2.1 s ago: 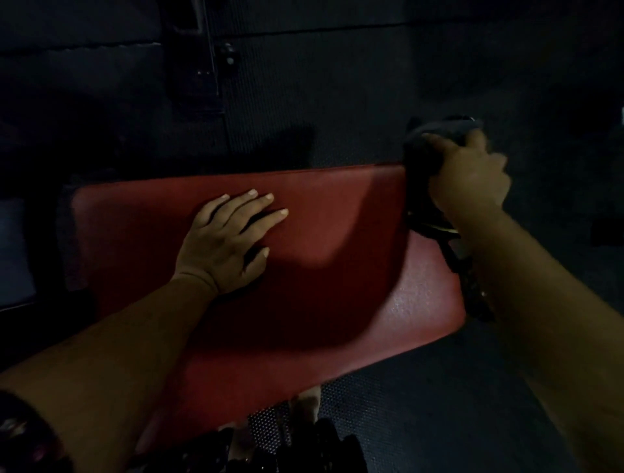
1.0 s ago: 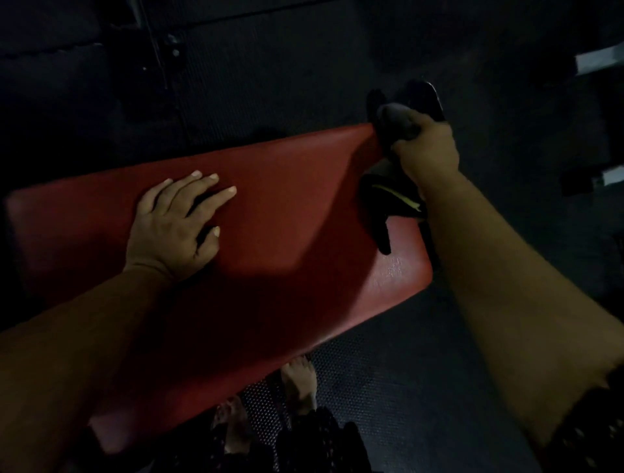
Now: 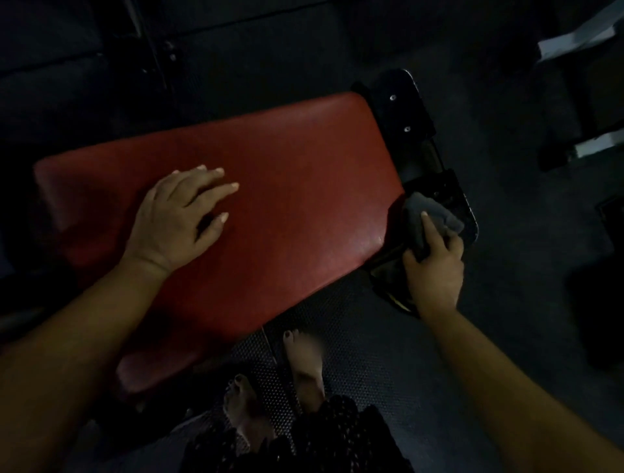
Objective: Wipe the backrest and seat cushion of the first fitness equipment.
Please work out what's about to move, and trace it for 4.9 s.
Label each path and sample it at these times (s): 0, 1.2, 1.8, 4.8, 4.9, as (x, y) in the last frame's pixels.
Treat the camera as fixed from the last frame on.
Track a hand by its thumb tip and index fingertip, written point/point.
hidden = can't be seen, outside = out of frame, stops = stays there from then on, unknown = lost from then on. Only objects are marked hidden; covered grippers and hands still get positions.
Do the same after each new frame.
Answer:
dark grey cleaning cloth: (417, 239) (275, 340) (259, 357) (119, 327) (71, 252)
left hand: (221, 217)/(225, 189) (168, 307)/(172, 273) (167, 302)/(174, 272) unknown
right hand: (407, 250)/(426, 213) (269, 325)/(287, 313) (255, 340)/(263, 335) (93, 333)/(58, 335) (72, 274)/(44, 272)

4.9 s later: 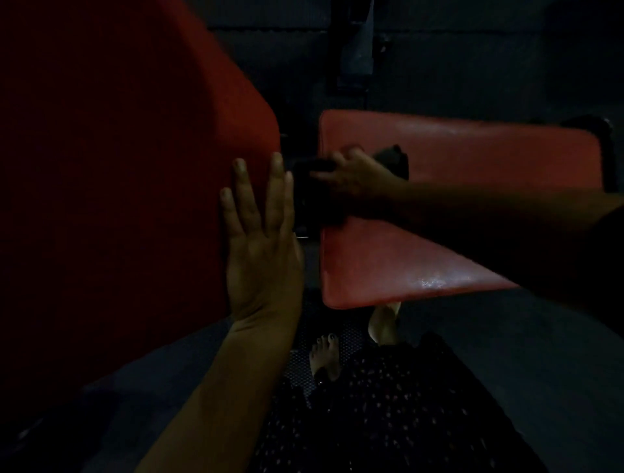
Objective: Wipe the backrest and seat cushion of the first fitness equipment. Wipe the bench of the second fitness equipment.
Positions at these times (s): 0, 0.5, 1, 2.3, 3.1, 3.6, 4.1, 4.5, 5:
dark grey cleaning cloth: (336, 185) (328, 175) (403, 128) (558, 158) outside hidden hidden hidden hidden
right hand: (333, 202)/(308, 193) (315, 169)/(295, 157) (393, 114)/(382, 94) (519, 133)/(515, 135) unknown

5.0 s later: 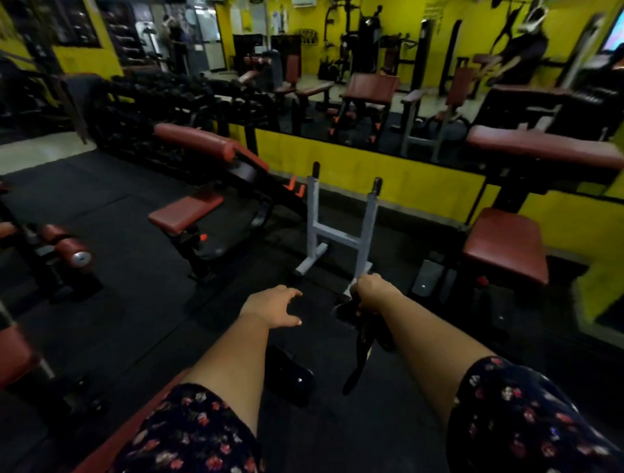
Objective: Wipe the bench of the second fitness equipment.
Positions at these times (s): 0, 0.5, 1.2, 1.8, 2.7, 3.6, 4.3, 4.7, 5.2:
dark grey cleaning cloth: (363, 320) (411, 302) (376, 240) (376, 201) (271, 180) (150, 178) (68, 229) (25, 253) outside
left hand: (302, 322)/(301, 291) (360, 296)/(360, 277) (337, 232)/(336, 223) (345, 198)/(342, 193) (238, 187)/(231, 184) (136, 198)/(120, 201) (67, 250)/(47, 260) (20, 280)/(0, 294) outside
right hand: (360, 310)/(358, 297) (413, 294)/(408, 283) (374, 234)/(374, 228) (374, 196)/(372, 192) (267, 177)/(263, 176) (146, 176)/(140, 177) (57, 226)/(46, 232) (11, 252)/(4, 257) outside

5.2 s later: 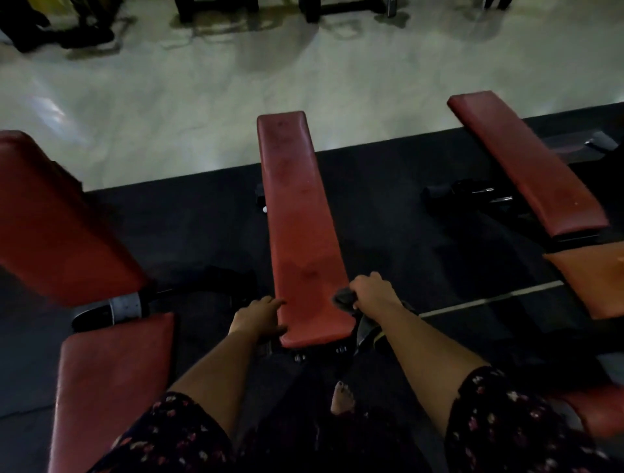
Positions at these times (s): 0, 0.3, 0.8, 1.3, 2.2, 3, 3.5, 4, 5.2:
dark grey cleaning cloth: (356, 310) (348, 320) (333, 302) (347, 311) (365, 313) (282, 314) (347, 296) (299, 286) (371, 273)
left hand: (289, 328)/(286, 297) (288, 342)/(283, 305) (280, 305)/(285, 289) (283, 287)/(291, 272) (286, 289)/(291, 272) (289, 279)/(296, 264) (277, 276)/(288, 265) (278, 267)/(285, 257) (293, 267)/(283, 252)
right hand: (359, 297)/(355, 288) (348, 312)/(347, 305) (327, 320)/(332, 296) (340, 331)/(346, 298) (366, 329)/(364, 301) (282, 323)/(271, 305) (331, 306)/(343, 282) (295, 300)/(295, 276) (365, 280)/(373, 259)

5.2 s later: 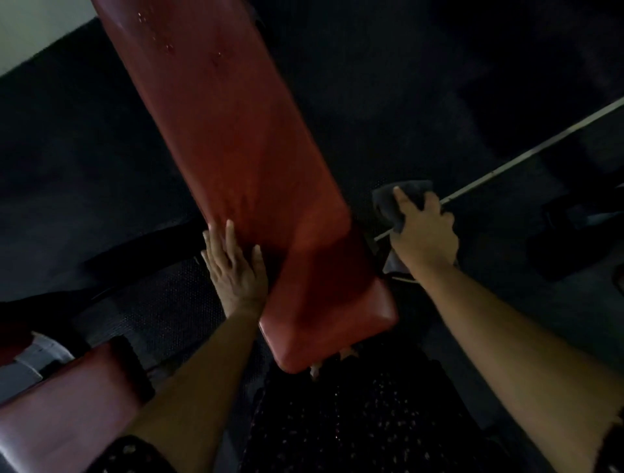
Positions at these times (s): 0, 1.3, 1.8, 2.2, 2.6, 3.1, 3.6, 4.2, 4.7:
dark grey cleaning cloth: (402, 213) (317, 213) (248, 226) (325, 198) (193, 216) (321, 177) (176, 207) (287, 133) (172, 172)
left hand: (256, 246)/(227, 223) (300, 310)/(304, 279) (244, 298)/(267, 279) (197, 158)/(199, 128) (207, 126)/(214, 84) (205, 121)/(213, 82) (204, 109)/(216, 81) (203, 108)/(216, 82) (185, 94)/(210, 80)
right hand: (392, 228)/(399, 185) (313, 250)/(284, 214) (265, 240)/(226, 229) (314, 216)/(324, 167) (198, 233)/(173, 201) (304, 178)/(330, 140) (180, 233)/(159, 197) (269, 146)/(285, 98) (176, 192)/(159, 160)

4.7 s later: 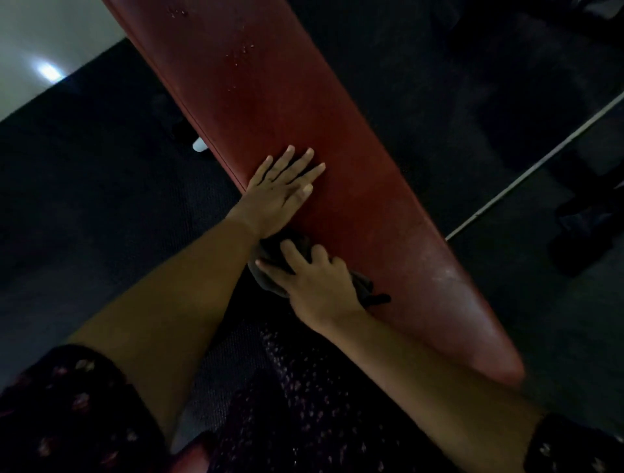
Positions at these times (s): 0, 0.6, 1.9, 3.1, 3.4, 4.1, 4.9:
dark grey cleaning cloth: (288, 263) (355, 195) (288, 180) (323, 89) (288, 77) (291, 36) (237, 14)
left hand: (309, 184)/(319, 161) (263, 79)/(249, 50) (216, 55)/(216, 24) (201, 57)/(204, 40) (193, 54)/(193, 36) (275, 108)/(232, 85) (256, 106)/(239, 68)
right hand: (295, 284)/(273, 252) (338, 238)/(333, 182) (307, 201)/(267, 181) (339, 100)/(297, 78) (286, 102)/(251, 77) (306, 42)/(267, 18) (260, 24)/(216, 17)

